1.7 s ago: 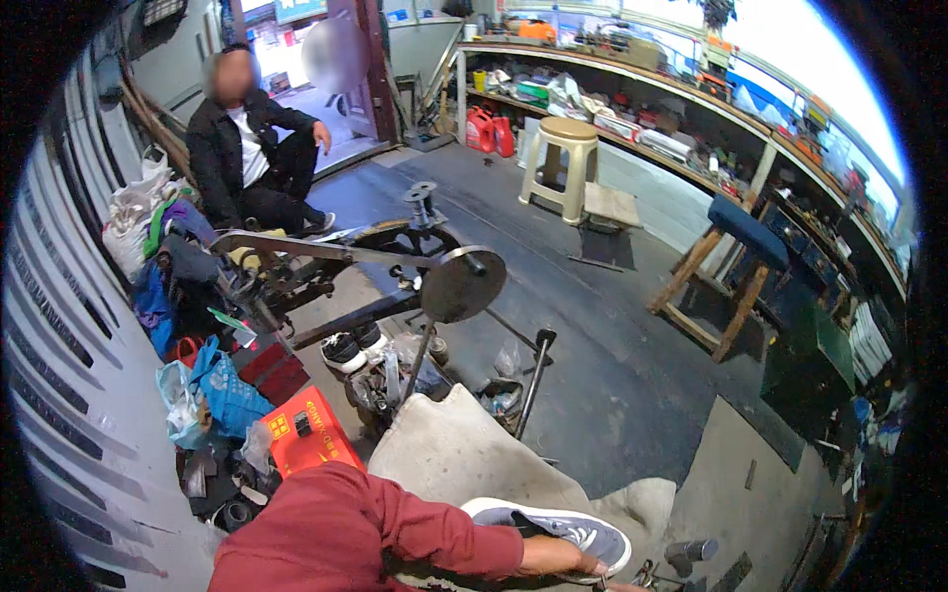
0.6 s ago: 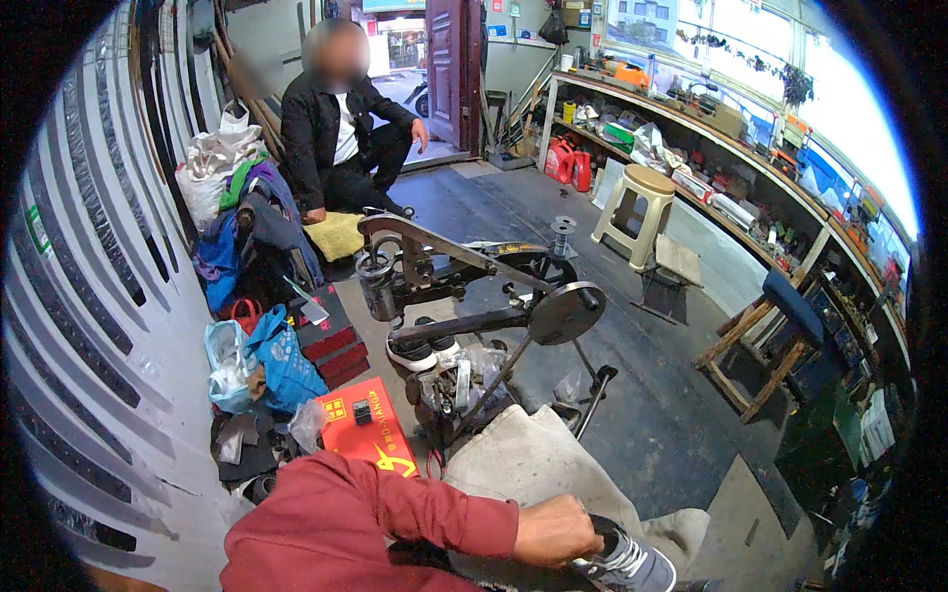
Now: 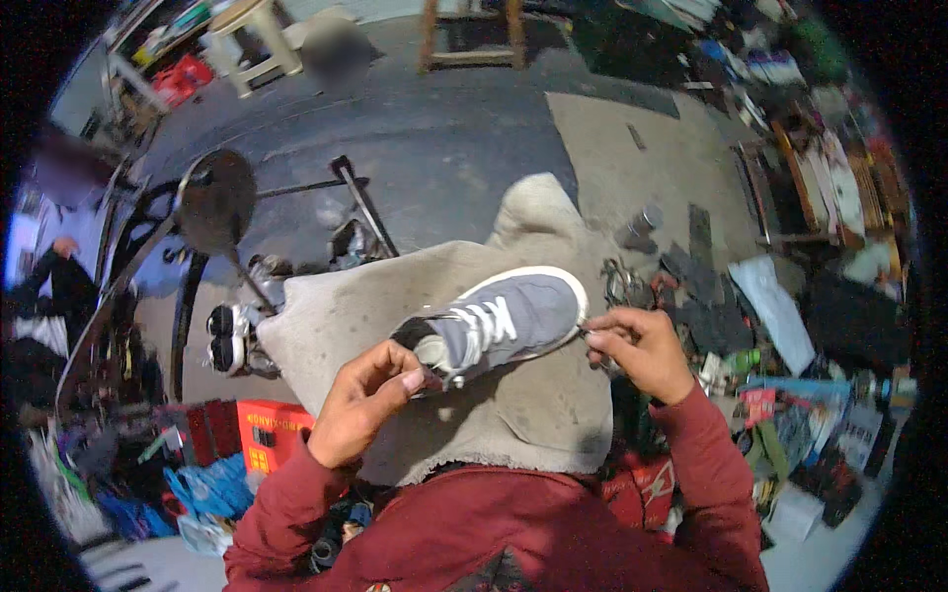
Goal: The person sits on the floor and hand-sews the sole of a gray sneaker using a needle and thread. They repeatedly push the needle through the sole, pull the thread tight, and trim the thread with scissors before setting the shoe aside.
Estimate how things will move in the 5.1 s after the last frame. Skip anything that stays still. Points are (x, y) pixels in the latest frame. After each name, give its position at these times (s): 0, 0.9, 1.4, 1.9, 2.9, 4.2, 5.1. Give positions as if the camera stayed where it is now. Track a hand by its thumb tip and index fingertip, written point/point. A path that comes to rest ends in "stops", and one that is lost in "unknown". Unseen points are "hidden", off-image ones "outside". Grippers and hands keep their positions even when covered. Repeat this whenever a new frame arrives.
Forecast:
gray sneaker with white laces: (501, 320) (515, 315) (518, 317) (509, 313) (502, 329) (527, 338) (525, 341)
metal stitching awl: (600, 330) (609, 316) hidden hidden (604, 296) (588, 348) (574, 315)
white sewing thread: hidden hidden hidden hidden hidden (591, 312) (561, 298)
left hand: (422, 379)/(426, 375) (562, 323)/(570, 315) (546, 282)/(572, 291) (505, 275)/(536, 284) (484, 317)/(505, 332) (542, 325)/(559, 311) (541, 294)/(536, 283)
right hand: (594, 339)/(592, 335) (597, 333)/(600, 324) (602, 315)/(610, 296) (589, 285)/(610, 273) (566, 312)/(597, 298) (583, 352)/(564, 298) (551, 317)/(549, 323)

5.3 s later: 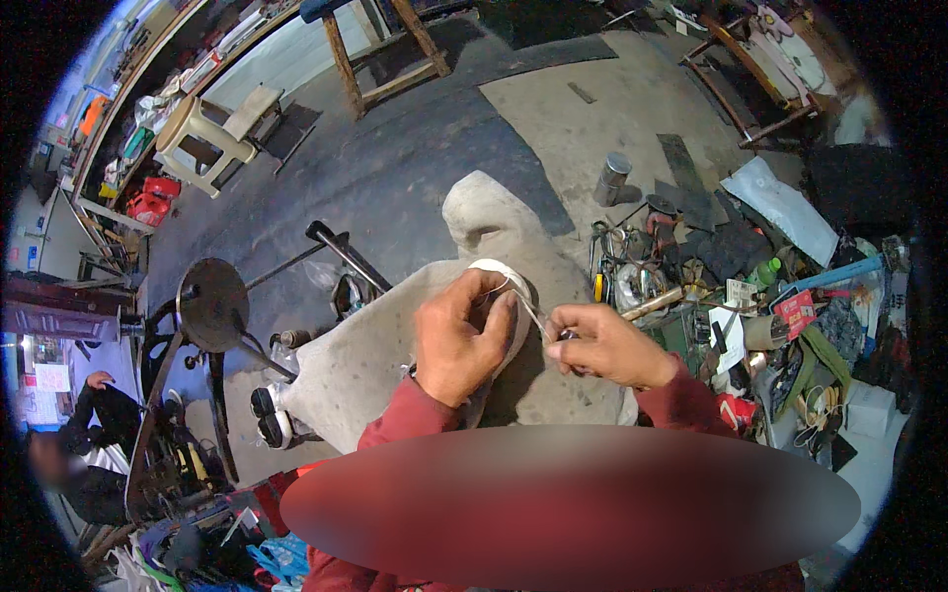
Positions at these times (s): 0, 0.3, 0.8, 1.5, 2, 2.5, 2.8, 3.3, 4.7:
gray sneaker with white laces: (507, 329) (508, 330) (487, 340) (470, 345) (471, 343) (461, 342) (468, 346) (473, 343) (469, 351)
metal stitching awl: (560, 333) (565, 314) (598, 341) (582, 266) (565, 308) (563, 299) (566, 304) (565, 303) (548, 309)
white sewing thread: (524, 303) (525, 292) (541, 287) (376, 430) (388, 419) (380, 425) (365, 428) (381, 413) (381, 413)
left hand: (501, 296)/(496, 288) (503, 295)/(498, 286) (470, 315)/(481, 296) (338, 466)/(334, 453) (284, 446)/(301, 456) (303, 469)/(319, 475) (270, 458)/(263, 459) (445, 429)/(456, 408) (496, 367)/(504, 335)
right hand: (545, 348)/(549, 346) (553, 326)/(552, 339) (592, 343)/(599, 359) (555, 258)/(560, 265) (511, 319)/(552, 312) (506, 315)/(542, 305) (520, 324)/(549, 302) (524, 322)/(547, 302) (561, 325)/(529, 288)

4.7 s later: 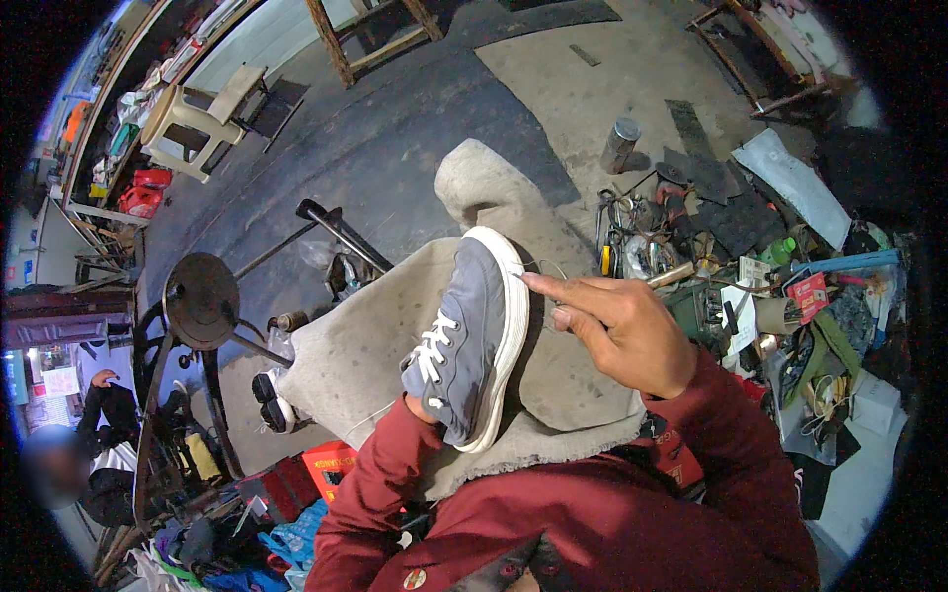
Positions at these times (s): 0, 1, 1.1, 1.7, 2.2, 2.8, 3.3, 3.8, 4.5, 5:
gray sneaker with white laces: (468, 337) (500, 328) (496, 321) (459, 320) (464, 322) (522, 315) (455, 356) (437, 374) (468, 329) (480, 315)
metal stitching awl: (554, 297) (567, 280) (569, 270) (513, 268) (542, 278) (589, 296) (565, 272) (578, 255) (595, 255) (582, 257)
left hand: (498, 353)/(506, 318) (515, 364)/(527, 330) (516, 361)/(526, 326) (490, 369)/(494, 332) (499, 363)/(503, 325) (547, 356)/(555, 316) (475, 382)/(459, 359) (404, 425)/(416, 430) (493, 320)/(522, 295) (543, 318)/(560, 277)
right hand: (568, 316)/(532, 275) (569, 284)/(547, 270) (562, 272)/(541, 267) (514, 277)/(506, 278) (499, 288)/(490, 278) (570, 302)/(567, 290) (561, 282)/(550, 263) (567, 267)/(572, 251) (581, 268)/(593, 265) (565, 268)/(584, 265)

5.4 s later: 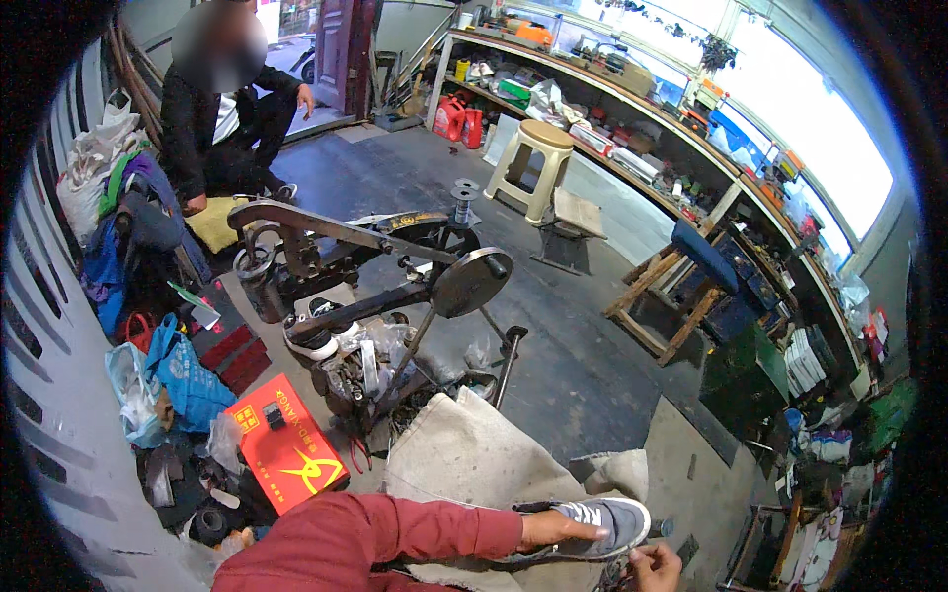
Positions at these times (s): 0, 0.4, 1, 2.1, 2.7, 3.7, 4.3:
gray sneaker with white laces: (591, 525) (567, 526) (554, 519) (552, 519) (605, 512) (582, 529) (585, 533)
metal stitching awl: (640, 551) (628, 531) (625, 556) (616, 531) (622, 555) (637, 546) (638, 529)
white sewing thread: hidden hidden (621, 526) (430, 460) (602, 536) (610, 522) (616, 515)
left hand: (607, 531)/(611, 531) (579, 505)/(587, 519) (556, 489)/(564, 498) (389, 410)/(389, 419) (593, 532)/(610, 531) (612, 502)/(608, 500) (611, 506)/(611, 503)
right hand: (631, 551)/(630, 553) (600, 537)/(627, 528) (635, 559)/(628, 533) (587, 522)/(611, 527) (631, 557)/(616, 544) (633, 548)/(634, 539) (631, 526)/(636, 515)

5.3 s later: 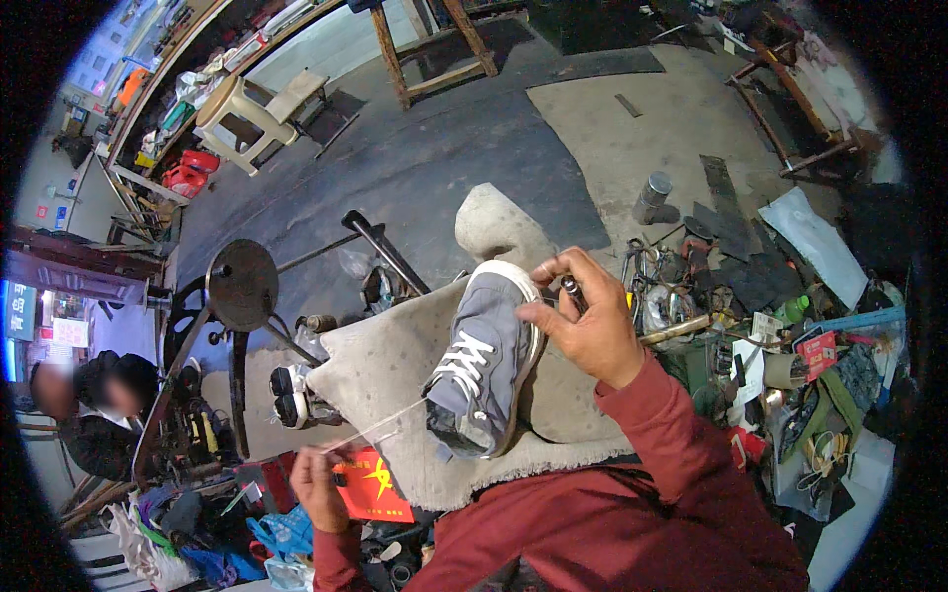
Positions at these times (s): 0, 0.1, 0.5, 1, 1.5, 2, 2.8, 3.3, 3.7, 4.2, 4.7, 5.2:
gray sneaker with white laces: (484, 357) (481, 355) (484, 358) (473, 360) (477, 358) (480, 356) (476, 365) (485, 364) (492, 360) (512, 365) (528, 332) (508, 335)
metal stitching awl: (570, 286) (562, 286) (567, 310) (558, 306) (560, 307) (567, 309) (585, 310) (558, 339) (561, 331) (575, 325) (559, 306) (564, 288)
white sewing thread: (378, 423) (369, 420) (431, 455) (398, 427) (394, 424) (402, 417) (402, 417) (402, 417) (402, 417) hidden hidden hidden
left hand: (319, 450)/(335, 457) (289, 459)/(309, 465) (343, 463)/(363, 476) (308, 473)/(322, 473) (445, 454)/(451, 436) (479, 436)/(469, 384) (502, 383)/(496, 351) (506, 390)/(498, 355) (508, 388)/(497, 353) (523, 394)/(523, 355) (535, 386)/(535, 345) (529, 383)/(531, 337)
right hand: (521, 306)/(546, 276) (514, 314)/(548, 278) (521, 324)/(556, 315) (512, 323)/(546, 314) (518, 328)/(547, 313) (526, 329)/(547, 313) (594, 320)/(578, 289) (570, 363)/(540, 319) (586, 351)/(545, 317) (578, 329)/(564, 316) (548, 314)/(543, 302) (548, 310)/(551, 304)

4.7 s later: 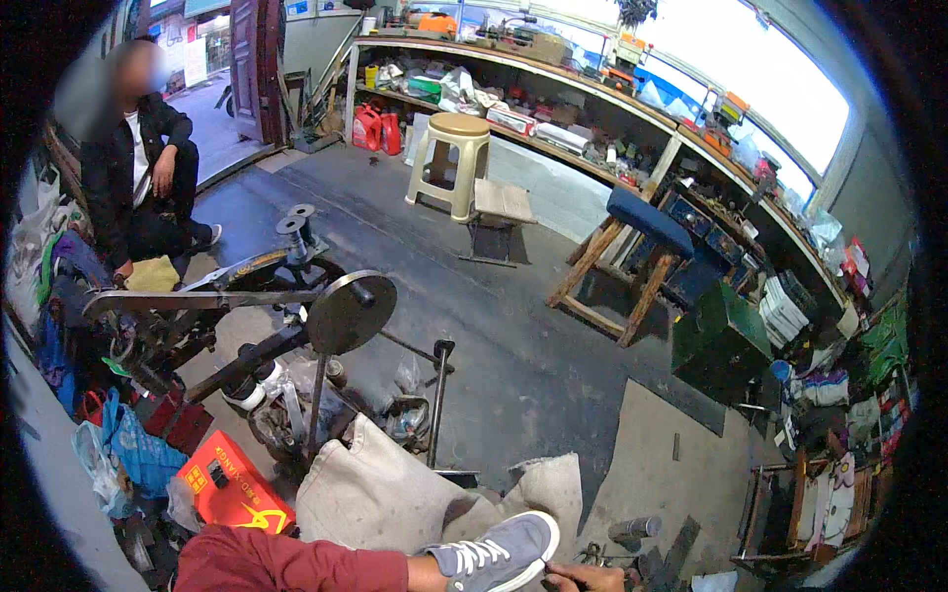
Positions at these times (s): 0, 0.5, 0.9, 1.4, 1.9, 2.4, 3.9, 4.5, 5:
gray sneaker with white laces: (493, 556) (494, 557) (501, 565) (501, 570) (504, 572) (508, 573) (482, 556) (473, 557) (474, 562)
metal stitching awl: (560, 576) (567, 565) (579, 584) (579, 581) (575, 587) (581, 585) (581, 574) (613, 581) (553, 547)
white sewing thread: hidden hidden (402, 554) (394, 551) hidden hidden (552, 558) (567, 564) (346, 545)
left hand: (463, 591)/(488, 567) outside/(500, 566) outside/(484, 584) outside/(450, 585) outside outside/(515, 582) (476, 556)/(489, 545) (470, 548)/(484, 538) (325, 551)/(302, 559)
right hand: (550, 575)/(551, 565) (545, 569)/(548, 566) (558, 579)/(562, 575) (564, 582)/(570, 578) (561, 586)/(569, 581) (566, 586)/(569, 584) (557, 571)/(576, 582) (594, 573)/(593, 584) (513, 548)/(550, 547)

